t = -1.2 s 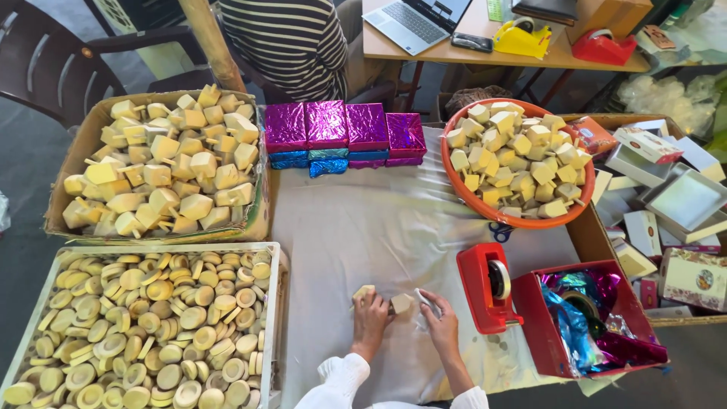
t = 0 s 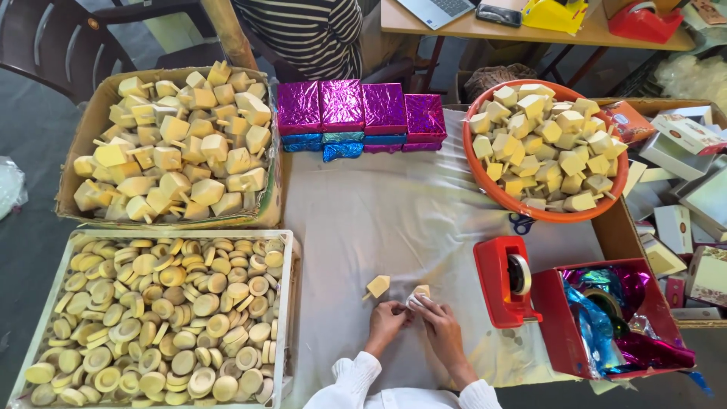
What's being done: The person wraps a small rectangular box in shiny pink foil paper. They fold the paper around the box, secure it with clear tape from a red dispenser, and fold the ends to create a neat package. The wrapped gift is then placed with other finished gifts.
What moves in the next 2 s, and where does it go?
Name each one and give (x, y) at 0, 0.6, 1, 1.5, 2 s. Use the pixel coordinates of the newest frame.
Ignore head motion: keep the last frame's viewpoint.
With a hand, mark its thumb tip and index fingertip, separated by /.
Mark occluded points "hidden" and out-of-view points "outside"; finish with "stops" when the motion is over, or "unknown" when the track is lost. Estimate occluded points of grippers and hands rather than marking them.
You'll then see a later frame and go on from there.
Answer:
small clear plastic bag with white edge: (411, 303) (409, 292) (403, 297) (405, 288) (404, 289)
right hand: (423, 318)/(411, 303) (419, 298)/(414, 285) (412, 307)/(405, 292) (412, 298)/(406, 281) (411, 300)/(406, 283)

